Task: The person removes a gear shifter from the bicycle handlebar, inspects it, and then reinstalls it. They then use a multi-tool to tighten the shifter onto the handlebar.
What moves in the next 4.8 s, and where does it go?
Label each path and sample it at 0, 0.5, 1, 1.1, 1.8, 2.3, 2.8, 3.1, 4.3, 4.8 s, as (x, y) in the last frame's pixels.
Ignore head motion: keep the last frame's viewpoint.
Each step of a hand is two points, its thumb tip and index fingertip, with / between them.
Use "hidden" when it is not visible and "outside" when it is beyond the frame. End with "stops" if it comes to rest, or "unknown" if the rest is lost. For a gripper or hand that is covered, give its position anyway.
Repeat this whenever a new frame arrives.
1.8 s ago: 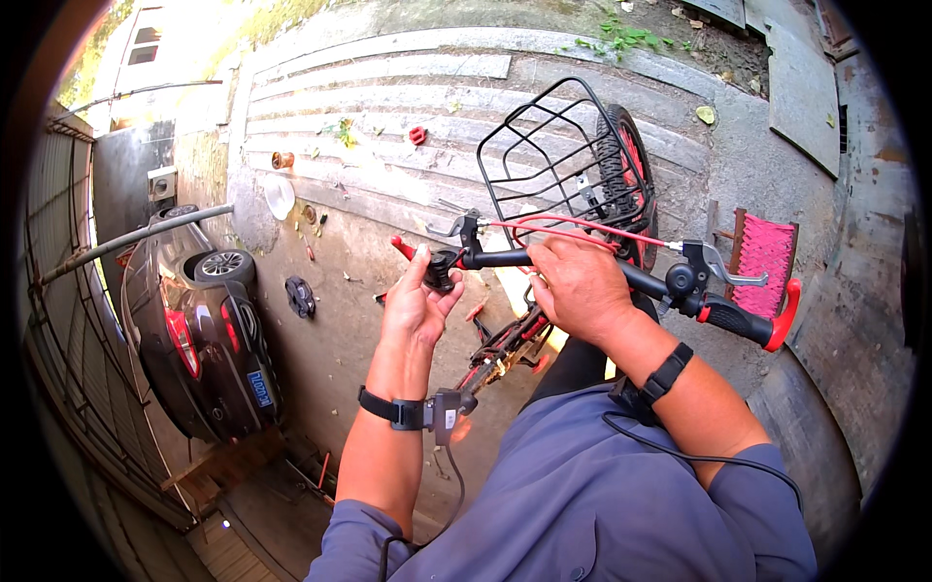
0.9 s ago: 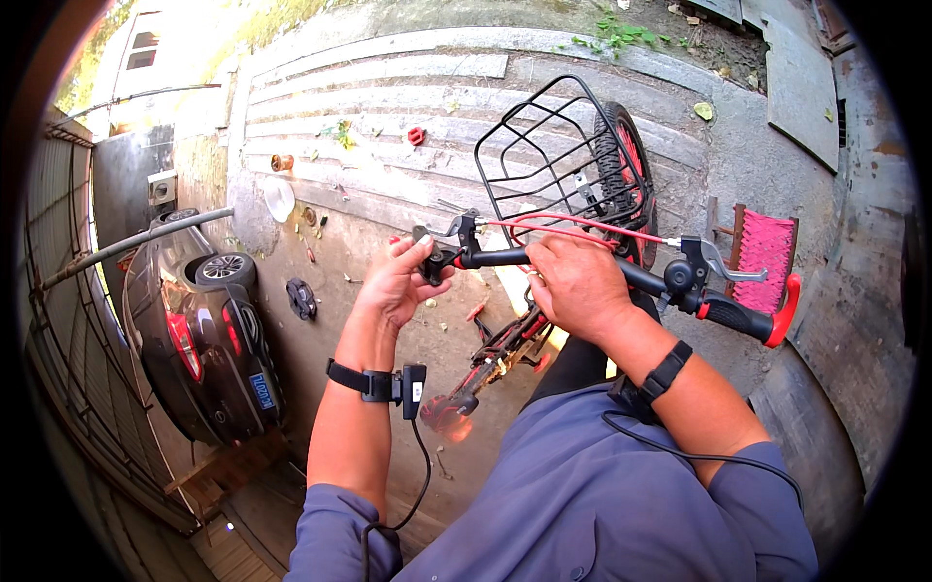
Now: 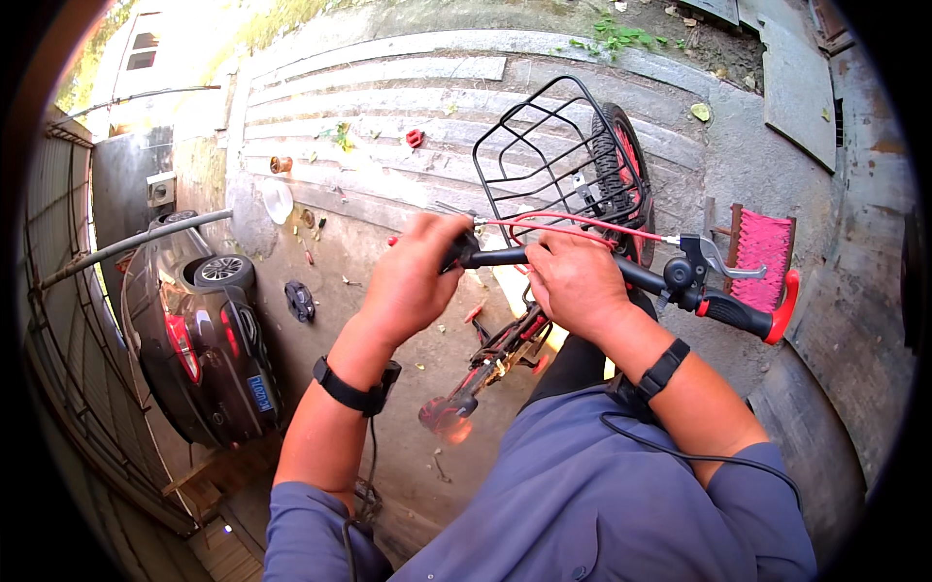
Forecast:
black folding multi-tool: (457, 249) (418, 261) (423, 270) (424, 270) (419, 241) (445, 254) (413, 256) (417, 264) (473, 255) (409, 254)
left hand: (450, 265)/(454, 215) (417, 248)/(419, 250) (409, 243)/(424, 255) (407, 243)/(425, 255) (436, 243)/(413, 221) (448, 266)/(447, 220) (420, 250)/(406, 243) (413, 246)/(418, 252) (455, 283)/(490, 240) (416, 250)/(402, 240)

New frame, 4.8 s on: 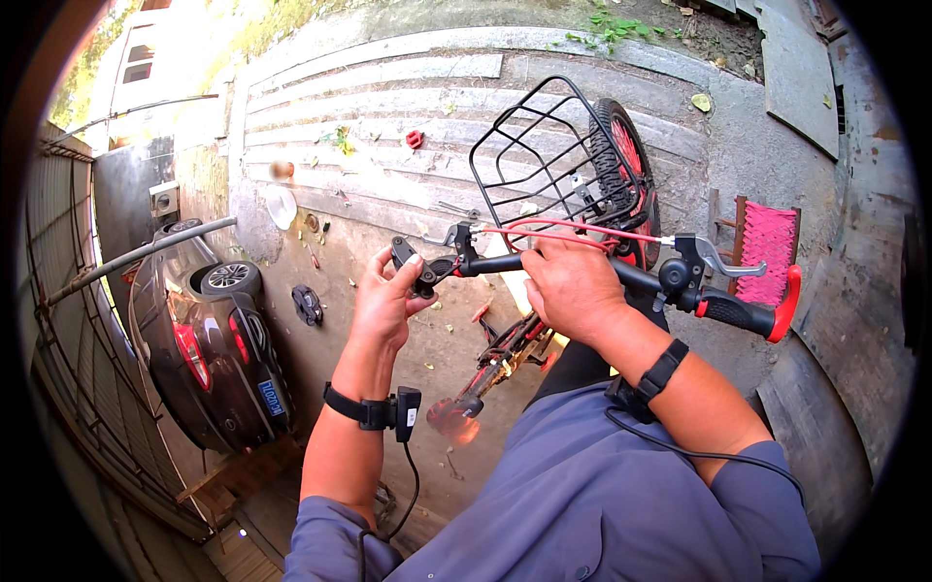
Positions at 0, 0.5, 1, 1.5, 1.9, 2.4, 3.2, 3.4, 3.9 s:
black folding multi-tool: (409, 262) (414, 269) (440, 244) (402, 254) (410, 269) (420, 275) (477, 270) (445, 262) (413, 268)
left hand: (416, 258)/(402, 247) (412, 255)/(412, 255) (448, 266)/(438, 220) (421, 258)/(391, 237) (412, 257)/(411, 256) (412, 257)/(419, 265) (460, 281)/(482, 252) (444, 275)/(447, 237) (418, 259)/(403, 258)

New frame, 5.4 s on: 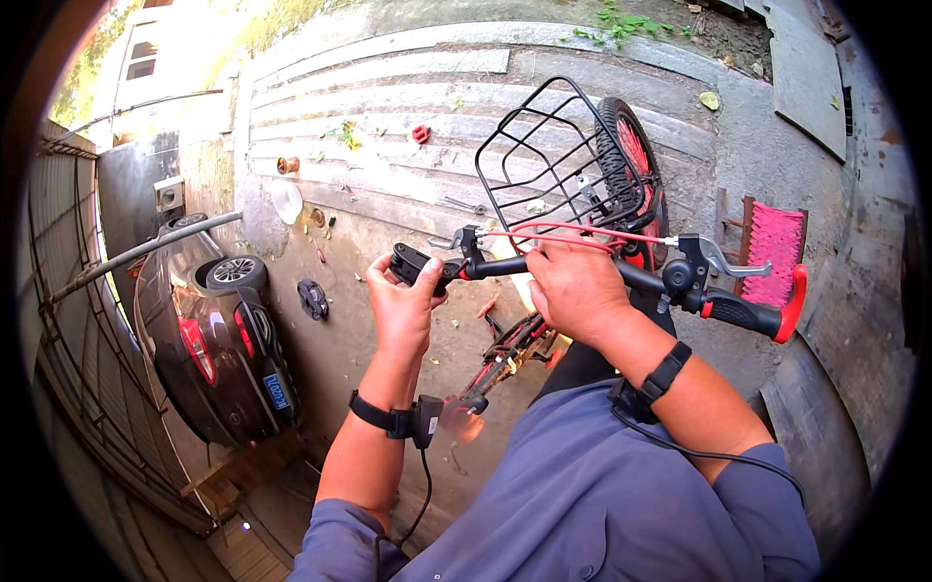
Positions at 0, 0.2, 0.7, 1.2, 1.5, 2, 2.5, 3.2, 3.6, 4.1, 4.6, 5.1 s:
black folding multi-tool: (414, 266) (414, 252) (444, 258) (477, 284) (478, 284) (470, 281) (482, 284) (437, 264) (428, 264) (439, 267) stops
left hand: (437, 260)/(399, 252) (444, 260)/(401, 236) (461, 277)/(429, 224) (462, 298)/(475, 261) (464, 300)/(471, 263) (449, 301)/(427, 276) (459, 261)/(485, 262) (424, 271)/(439, 247) (431, 285)/(431, 246) (437, 272)/(437, 247) (444, 255)/(439, 257) (442, 256)/(447, 262)
right hand: (538, 283)/(542, 267) (539, 283)/(543, 267) (540, 283)/(543, 266) (538, 281)/(542, 266) (517, 301)/(511, 263) (499, 302)/(484, 262) (524, 305)/(507, 264) (550, 287)/(554, 259) stops

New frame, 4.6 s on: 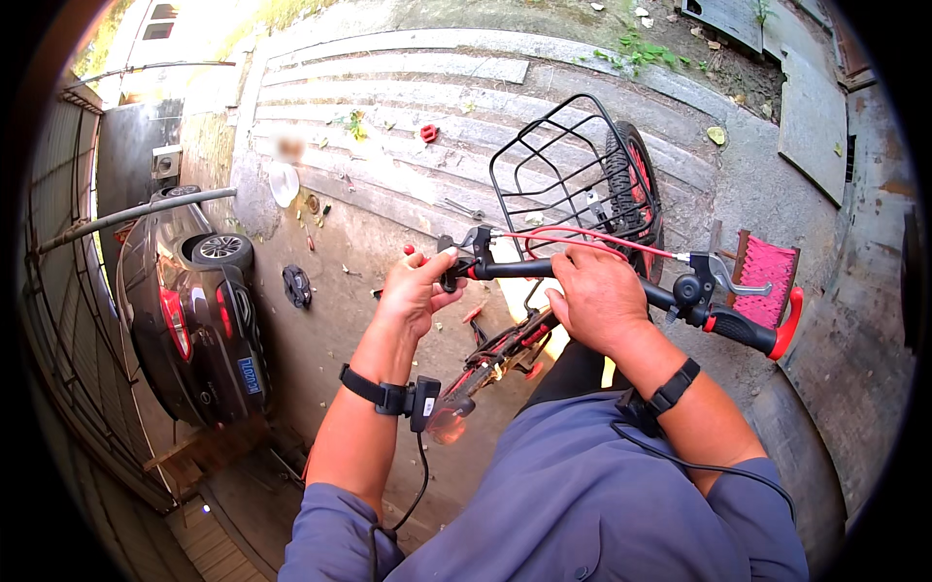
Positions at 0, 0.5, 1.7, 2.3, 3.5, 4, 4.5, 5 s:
black folding multi-tool: (449, 260) (447, 260) (433, 241) (442, 257) (498, 281) (496, 275) (483, 278) (490, 294)
left hand: (452, 253)/(446, 254) (450, 254)/(453, 261) (450, 261)/(441, 240) (448, 259)/(454, 261) (476, 286)/(501, 259) (475, 286)/(501, 256) (458, 293)/(443, 260) (489, 265)/(493, 270)
right hand: (554, 293)/(564, 270) (555, 293)/(562, 269) (556, 293)/(564, 271) (557, 296)/(562, 268) (556, 295)/(561, 266) (517, 293)/(511, 253) (514, 304)/(513, 266) (530, 309)/(528, 269)

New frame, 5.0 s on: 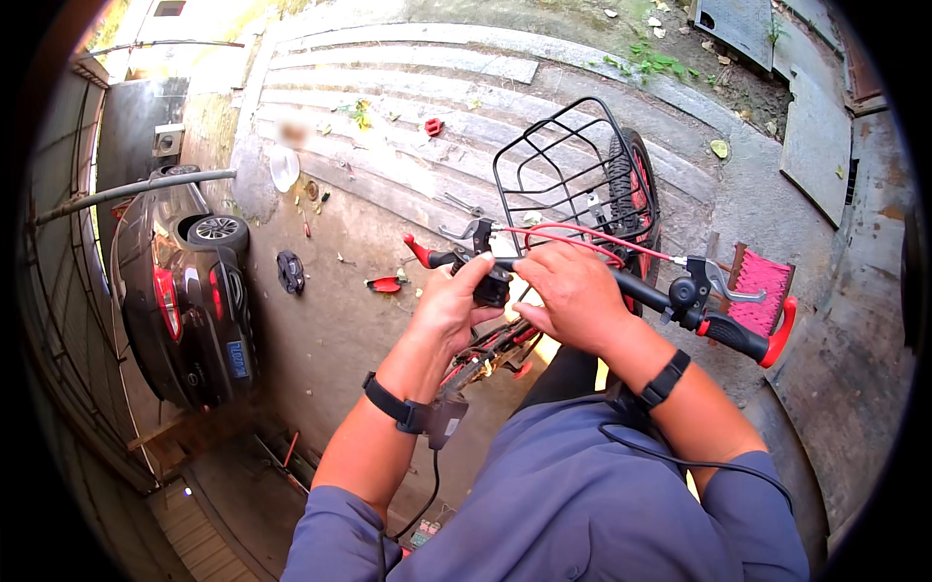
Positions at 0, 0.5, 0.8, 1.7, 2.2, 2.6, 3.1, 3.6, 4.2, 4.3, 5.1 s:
black folding multi-tool: (488, 288) (448, 272) (447, 274) (454, 228) (486, 257) (489, 267) (490, 307) (468, 298) (443, 295) (438, 290) (499, 285)
left hand: (488, 258)/(492, 264) (452, 287)/(437, 243) (466, 290)/(442, 269) (462, 243)/(451, 210) (486, 277)/(472, 223) (486, 283)/(489, 239) (508, 317)/(509, 300) (494, 301)/(439, 278) (453, 319)/(435, 294) (444, 306)/(431, 283) (506, 281)/(508, 256)
right hand: (527, 304)/(527, 265) (549, 296)/(558, 267) (547, 295)/(556, 267) (545, 293)/(556, 276) (548, 288)/(542, 273) (551, 288)/(547, 282) (553, 282)/(551, 281) (548, 286)/(551, 284) stops

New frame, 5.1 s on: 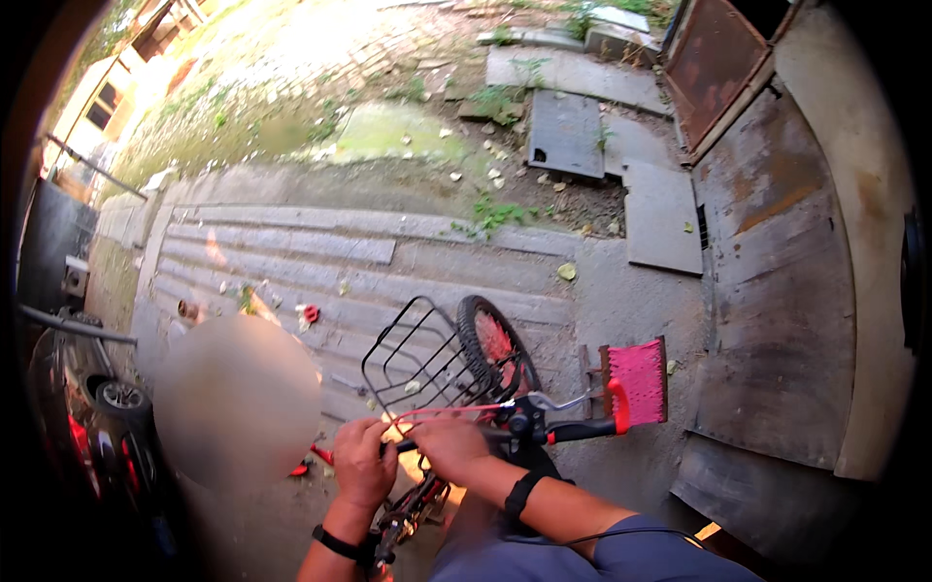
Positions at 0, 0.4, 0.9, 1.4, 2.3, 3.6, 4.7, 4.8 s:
black folding multi-tool: (386, 448) (388, 446) (381, 474) (357, 469) (387, 450) (344, 437) (353, 468) (348, 461)
left hand: (391, 444)/(387, 425) (401, 445)/(383, 425) (405, 484)/(399, 472) (364, 484)/(337, 469) (400, 457)/(387, 423) (340, 425)/(320, 402) (358, 484)/(334, 468) (347, 475)/(330, 457)

